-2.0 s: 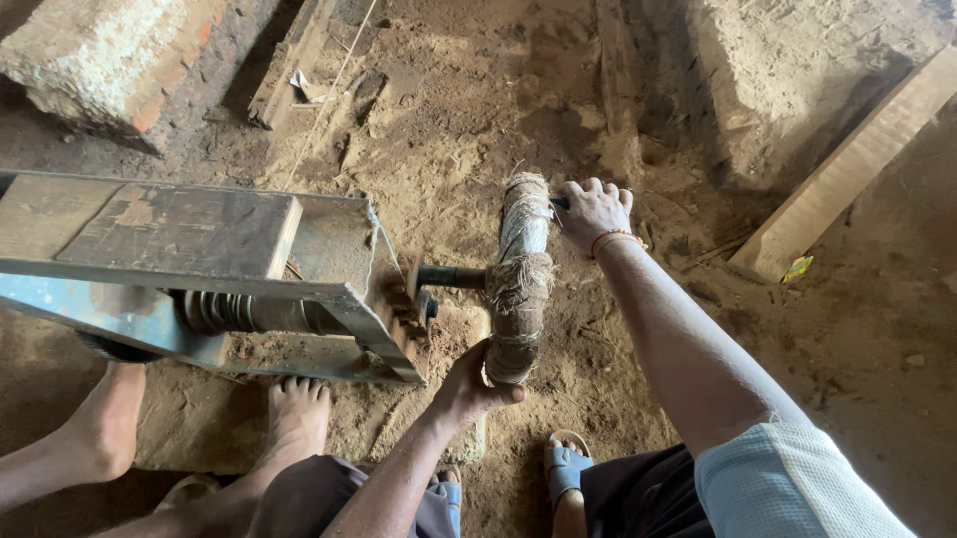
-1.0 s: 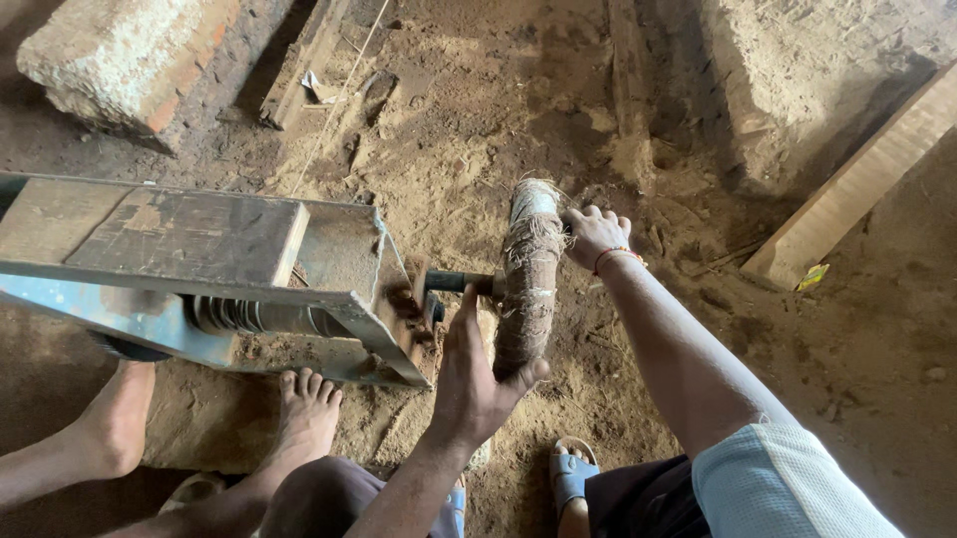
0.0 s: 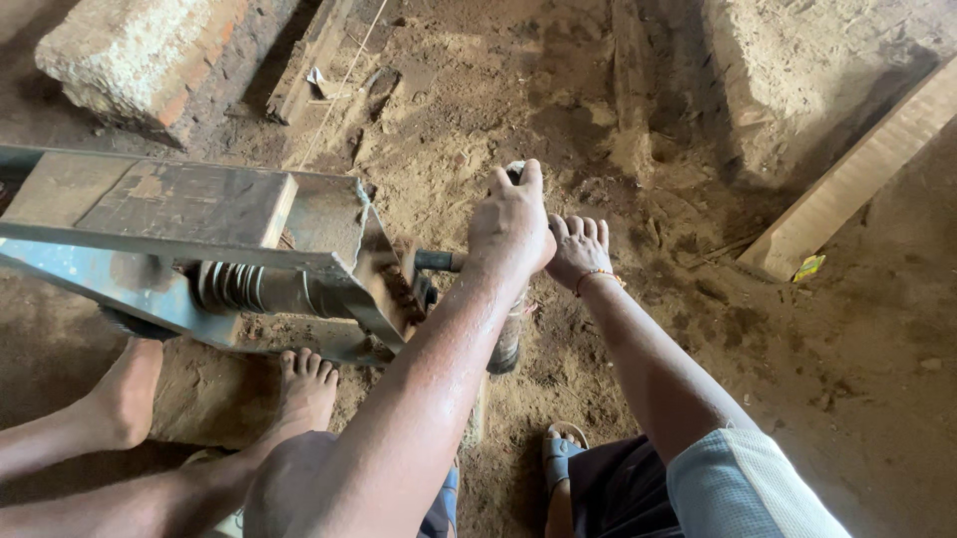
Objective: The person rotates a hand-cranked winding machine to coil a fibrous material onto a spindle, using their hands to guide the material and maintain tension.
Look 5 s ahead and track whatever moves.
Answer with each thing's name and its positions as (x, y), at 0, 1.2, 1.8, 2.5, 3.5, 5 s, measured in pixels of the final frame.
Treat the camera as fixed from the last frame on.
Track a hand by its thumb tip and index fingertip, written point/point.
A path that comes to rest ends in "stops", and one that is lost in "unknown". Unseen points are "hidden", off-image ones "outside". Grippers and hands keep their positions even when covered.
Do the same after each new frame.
left hand: (537, 229)/(522, 161) (535, 187)/(524, 169) (514, 278)/(512, 196) (519, 249)/(517, 169) (524, 215)/(512, 169) (526, 279)/(518, 206)
right hand: (536, 252)/(554, 215) (529, 286)/(545, 256) (527, 286)/(543, 258) (527, 307)/(546, 275) (529, 338)/(540, 307) (528, 350)/(538, 340)

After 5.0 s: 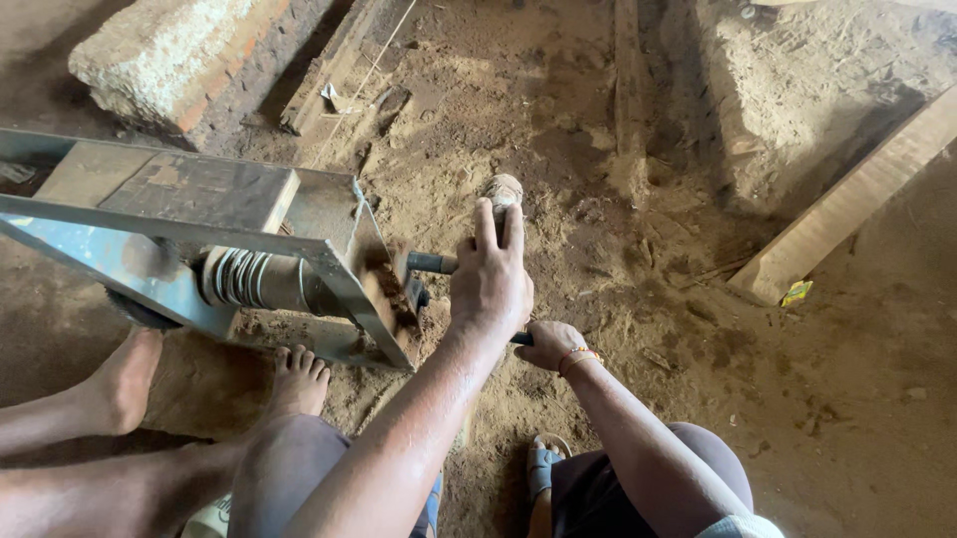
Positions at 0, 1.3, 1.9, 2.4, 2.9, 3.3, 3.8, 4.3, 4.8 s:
left hand: (514, 275)/(508, 204) (517, 223)/(512, 186) (529, 208)/(517, 185) (529, 204)/(516, 175) (540, 189)/(522, 174) (469, 350)/(469, 312) (520, 377)/(511, 333) stops
right hand: (520, 353)/(531, 344) (527, 375)/(540, 365) (510, 332)/(514, 279) (506, 313)/(494, 299) (508, 297)/(495, 277) (503, 296)/(490, 291) (488, 281)/(538, 225) (479, 240)/(487, 187) (481, 203)/(488, 174)

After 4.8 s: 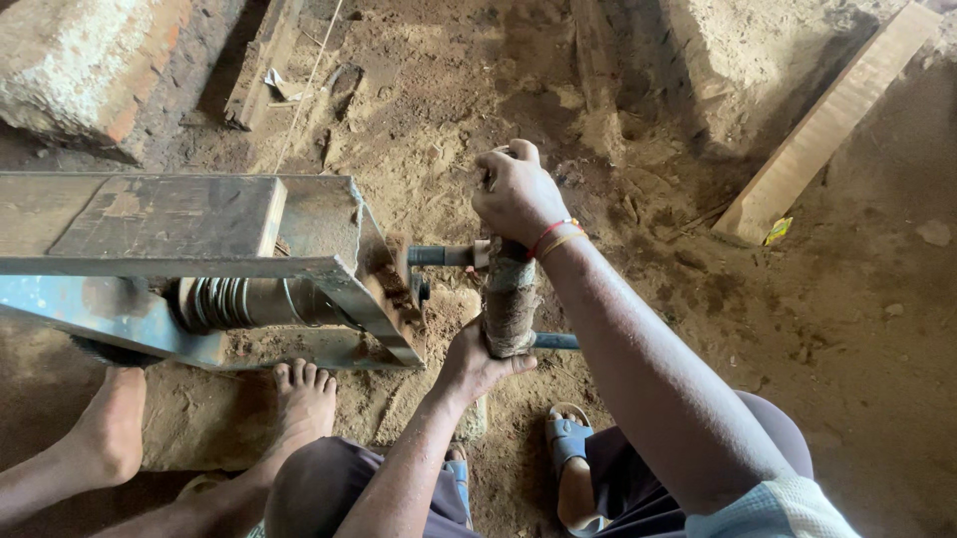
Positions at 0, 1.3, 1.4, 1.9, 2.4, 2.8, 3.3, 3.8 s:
left hand: (537, 366)/(519, 327) (529, 377)/(530, 325) (530, 371)/(523, 318) (534, 358)/(521, 332) (530, 339)/(522, 317) (527, 339)/(521, 312) (530, 310)/(522, 304) (512, 341)/(483, 288)
right hand: (480, 194)/(481, 161) (485, 173)/(482, 156) (486, 170)/(481, 157) (486, 164)/(490, 167) (486, 139)/(497, 144) (481, 238)/(522, 164) (487, 201)/(513, 148) (488, 191)/(510, 146)

